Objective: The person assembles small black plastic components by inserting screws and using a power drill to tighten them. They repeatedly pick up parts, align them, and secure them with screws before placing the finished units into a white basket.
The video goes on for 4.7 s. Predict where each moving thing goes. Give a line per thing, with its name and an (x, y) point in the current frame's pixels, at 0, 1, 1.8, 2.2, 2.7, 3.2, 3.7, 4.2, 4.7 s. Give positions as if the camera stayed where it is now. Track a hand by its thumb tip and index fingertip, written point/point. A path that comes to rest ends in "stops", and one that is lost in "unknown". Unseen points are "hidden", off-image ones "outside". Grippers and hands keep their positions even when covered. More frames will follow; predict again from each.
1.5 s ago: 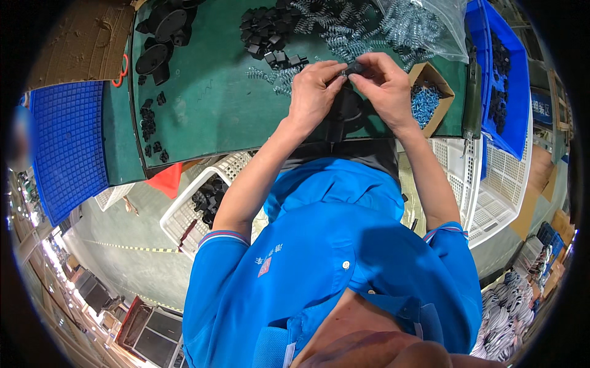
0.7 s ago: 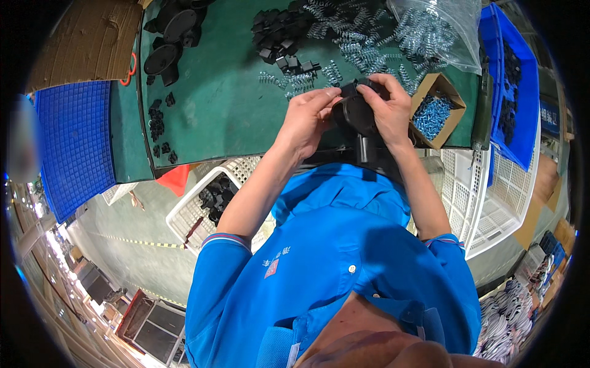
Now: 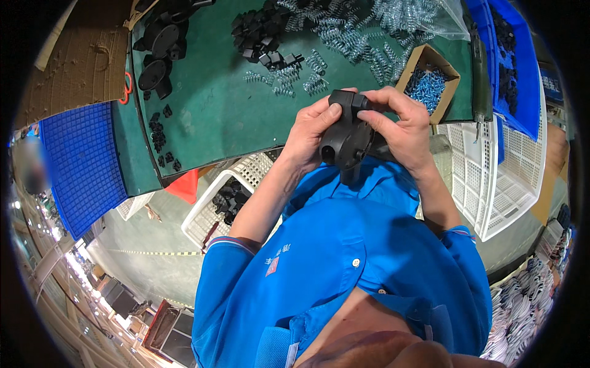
black plastic housing with tube: (348, 138) (342, 121) (315, 118) (321, 116) stops
dark green power drill: (481, 81) (481, 81) (481, 81) (496, 80) (461, 73) (427, 51) (429, 57) (431, 63) (452, 75)
left hand: (337, 102)/(352, 92) (353, 121)/(347, 101) (350, 115)/(348, 99) (355, 114)/(351, 100) (357, 114)/(351, 105) (357, 119)/(353, 103) (357, 120)/(351, 105) (356, 119)/(350, 104) (358, 118)/(354, 101)
right hand: (361, 114)/(365, 100) (365, 115)/(357, 100) (478, 80)/(495, 73) (489, 75)/(488, 71) (449, 53)/(438, 38) (408, 36)/(409, 40) (416, 33)/(414, 29) (429, 38)/(423, 34) (453, 51)/(435, 44)

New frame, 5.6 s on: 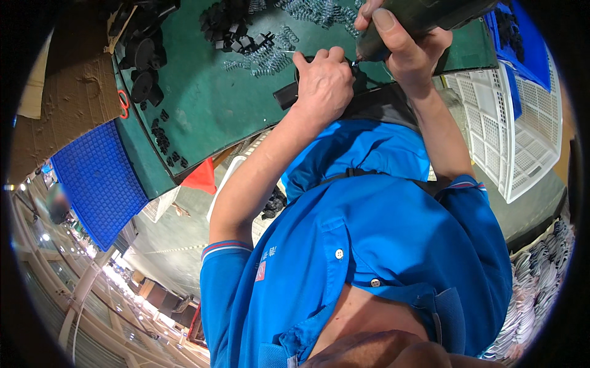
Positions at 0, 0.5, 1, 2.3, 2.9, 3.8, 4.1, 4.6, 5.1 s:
black plastic housing with tube: (143, 87) (143, 87) (143, 87) (143, 87) (160, 79) (368, 90) (366, 88) stops
dark green power drill: (422, 17) (419, 16) (398, 13) (466, 18) stops
left hand: (349, 80)/(338, 73) (349, 81)/(340, 72) (349, 78)/(342, 70) (181, 127)/(170, 122) (177, 84)/(146, 78) (364, 112)/(350, 56) (313, 81)/(321, 61) (293, 65)/(290, 44) (285, 66)/(277, 48)
right hand: (385, 13)/outside (391, 10)/outside (382, 2)/outside (415, 36)/(421, 29) (409, 20)/(411, 15) (479, 97)/(480, 95) (475, 94)/(476, 93) (477, 94)/(478, 92) (378, 96)/(394, 56)

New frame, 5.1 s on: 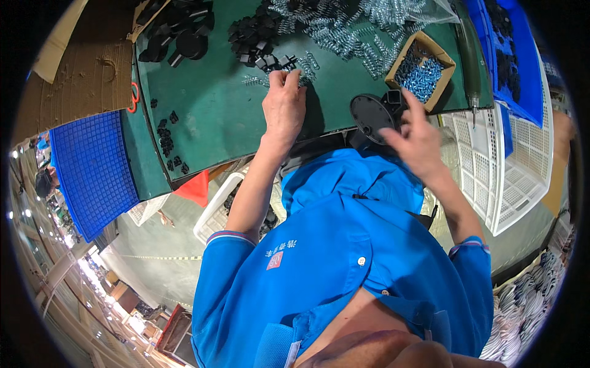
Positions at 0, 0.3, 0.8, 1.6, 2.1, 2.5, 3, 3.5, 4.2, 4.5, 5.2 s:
black plastic housing with tube: (375, 117) (341, 110) (346, 102) (356, 104) (356, 106) (356, 111) (351, 115) (363, 116) (338, 118) (330, 115) (318, 119)
small black plastic cap: hidden hidden hidden hidden (322, 43) (360, 67) (341, 84) (360, 85) (348, 91) (344, 100) (350, 103)
small metal spring: hidden hidden (285, 65) (357, 76) (347, 79) (347, 77) hidden hidden hidden hidden hidden
left hand: (301, 90)/(297, 72) (296, 87)/(291, 74) (289, 72)/(285, 63) (357, 81)/(354, 73) (351, 81)/(345, 72) (349, 82)/(343, 73) (346, 99)/(334, 73) (332, 88)/(344, 88) (340, 104)/(341, 93) (344, 112)/(340, 91) (341, 111)/(335, 96)
right hand: (385, 130)/(403, 94) (350, 110)/(356, 78) (410, 73)/(414, 67) (293, 42)/(288, 35) (330, 50)/(316, 37) (367, 75)/(358, 61) (352, 88)/(344, 73) (364, 86)/(362, 70) (356, 101)/(356, 90) (361, 104)/(354, 96) (357, 107)/(351, 80)

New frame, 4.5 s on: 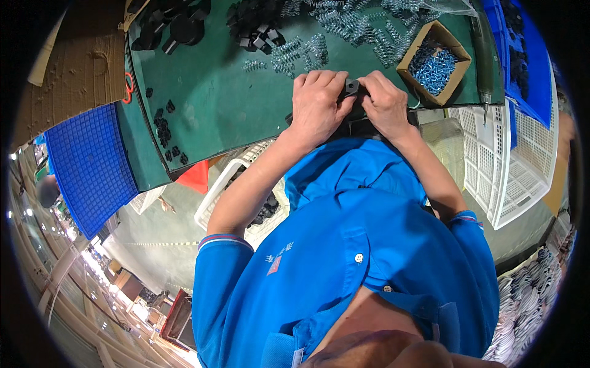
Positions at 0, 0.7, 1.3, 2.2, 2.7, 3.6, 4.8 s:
black plastic housing with tube: (336, 103) (323, 107) (326, 100) stops
dark green power drill: (483, 57) (483, 57) (483, 57) (485, 55) (530, 76) (430, 45) (417, 45)
small black plastic cap: (351, 87) (357, 91) (353, 85) (361, 85) (364, 85) (368, 88) (368, 88)
right hand: (368, 92)/(361, 83) (364, 95)/(358, 67) (363, 100)/(360, 74) (467, 53)/(492, 41) (526, 78)/(517, 55) (417, 51)/outside (388, 55)/(399, 5)

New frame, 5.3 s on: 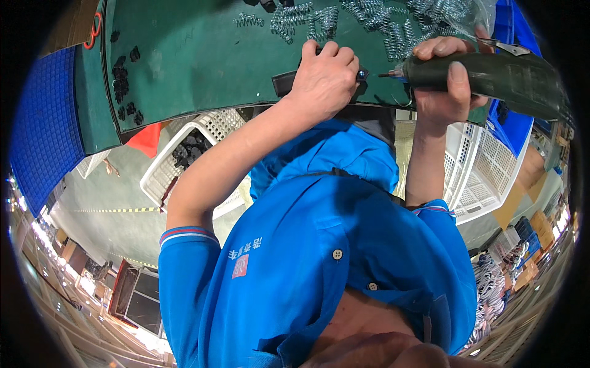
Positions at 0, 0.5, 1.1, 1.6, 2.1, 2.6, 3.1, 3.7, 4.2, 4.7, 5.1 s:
dark green power drill: (484, 77) (476, 85) (463, 89) (458, 97) (452, 93) (438, 94) (452, 82) (447, 87) (448, 83) (462, 88) (452, 102)
right hand: (458, 72)/(481, 29) (442, 78)/(470, 30) (428, 81)/(464, 29) (412, 88)/(448, 24) (413, 87)/(447, 27) (396, 92)/(429, 22) (442, 94)/(457, 23) (419, 97)/(448, 21) (423, 92)/(452, 21) (431, 91)/(458, 27) (399, 97)/(424, 25)

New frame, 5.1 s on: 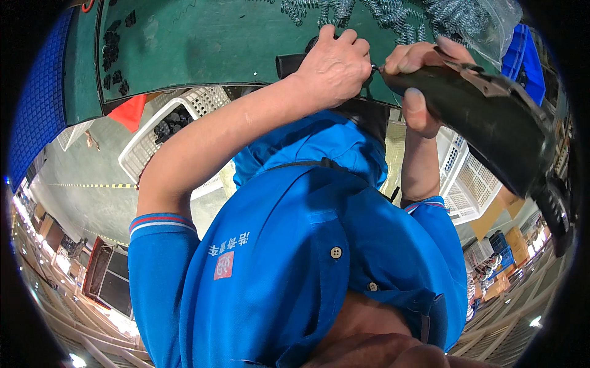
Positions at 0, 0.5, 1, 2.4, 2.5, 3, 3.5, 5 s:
black plastic housing with tube: (318, 64) (316, 65) (343, 100) (295, 117) (293, 117) (302, 106) (321, 72) (307, 58)
dark green power drill: (475, 115) (485, 89) (486, 94) (483, 111) (483, 111) (483, 111) (481, 95) (482, 97)
small black plastic cap: (369, 70) (366, 69) (369, 67) (320, 81) (320, 80) (328, 75) (347, 67) (358, 64)
left hand: (354, 73)/(353, 67) (352, 76)/(355, 61) (373, 90)/(371, 67) (328, 95)/(318, 100) (328, 94)/(318, 100) (333, 91)/(312, 82) (343, 79)/(342, 51) (344, 69)/(343, 56)
right hand: (408, 98)/(446, 33) (454, 102)/(463, 35) (475, 91)/(485, 95) (322, 65)/(327, 98) (321, 64)/(326, 97) (344, 63)/(338, 98) (465, 86)/(483, 99) (443, 99)/(461, 33)

